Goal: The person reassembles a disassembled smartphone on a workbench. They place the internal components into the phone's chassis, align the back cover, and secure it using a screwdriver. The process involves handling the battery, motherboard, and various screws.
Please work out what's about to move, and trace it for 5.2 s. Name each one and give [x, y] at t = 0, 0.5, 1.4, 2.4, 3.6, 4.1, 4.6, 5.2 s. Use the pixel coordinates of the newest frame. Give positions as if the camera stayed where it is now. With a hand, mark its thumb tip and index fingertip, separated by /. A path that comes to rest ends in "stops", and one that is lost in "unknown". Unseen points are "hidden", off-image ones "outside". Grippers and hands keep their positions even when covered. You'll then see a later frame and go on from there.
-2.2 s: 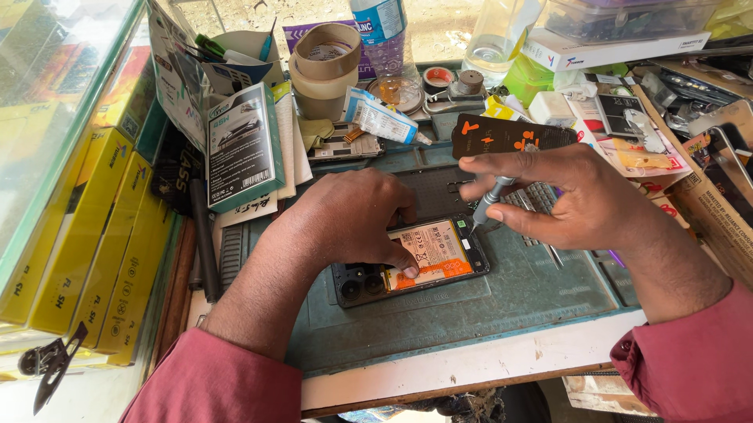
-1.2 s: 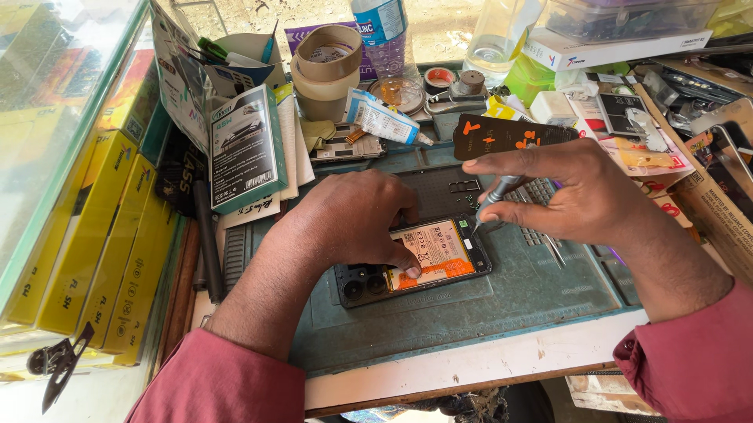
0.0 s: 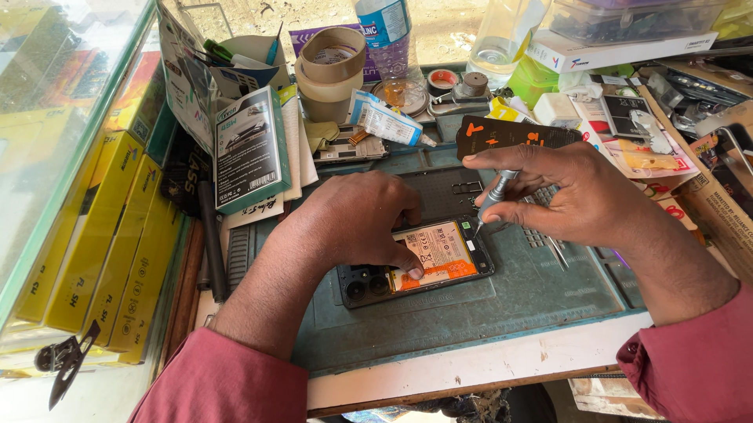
silver-blue precision screwdriver: [500, 189] [498, 185] [498, 165] [509, 169] [512, 174] [528, 159] [505, 201] [504, 203]
left hand: [413, 284]/[403, 228] [415, 284]/[404, 228] [414, 284]/[403, 230] [438, 207]/[440, 200] [441, 216]/[448, 212] [435, 263]/[433, 204] [418, 294]/[431, 221] [419, 296]/[432, 223]
right hand: [493, 219]/[470, 158] [495, 207]/[481, 143] [494, 181]/[489, 143] [506, 184]/[512, 139] [505, 193]/[514, 126] [526, 173]/[535, 105] [503, 229]/[480, 172] [496, 239]/[474, 186]

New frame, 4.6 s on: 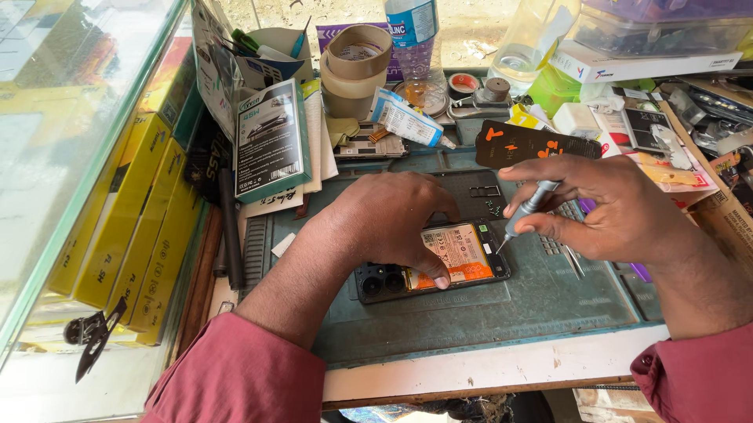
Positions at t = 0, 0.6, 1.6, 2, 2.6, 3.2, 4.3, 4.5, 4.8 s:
silver-blue precision screwdriver: [529, 204] [528, 207] [534, 207] [530, 207] [528, 207] [527, 208] [547, 150] [539, 153] [540, 153]
left hand: [436, 292]/[450, 221] [437, 294]/[451, 223] [441, 291]/[455, 222] [441, 290]/[455, 225] [442, 291]/[459, 220] [442, 291]/[459, 220] [448, 291]/[458, 219] [450, 293]/[454, 223] [493, 292]/[482, 199]
right hand: [525, 232]/[507, 174] [517, 242]/[499, 188] [523, 235]/[506, 177] [528, 234]/[504, 188] [526, 238]/[501, 181] [523, 247]/[498, 182] [536, 164]/[541, 100] [531, 169]/[530, 107] [535, 169]/[533, 106]

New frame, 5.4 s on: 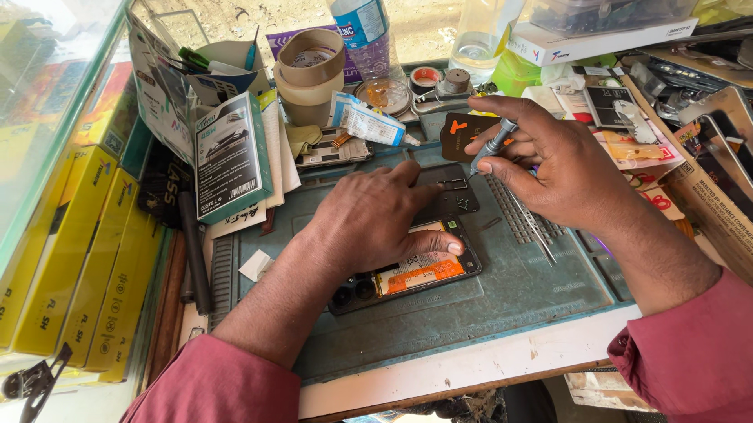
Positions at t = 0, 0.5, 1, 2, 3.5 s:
silver-blue precision screwdriver: [492, 146] [481, 153] [471, 163] [485, 150] [471, 173]
left hand: [458, 259]/[431, 200] [457, 246]/[432, 192] [424, 230]/[419, 197] [421, 202]/[425, 193] [411, 248]/[410, 221]
right hand: [488, 164]/[478, 98] [482, 169]/[468, 110] [473, 175]/[456, 133] [488, 164]/[488, 117] [469, 188]/[453, 131]

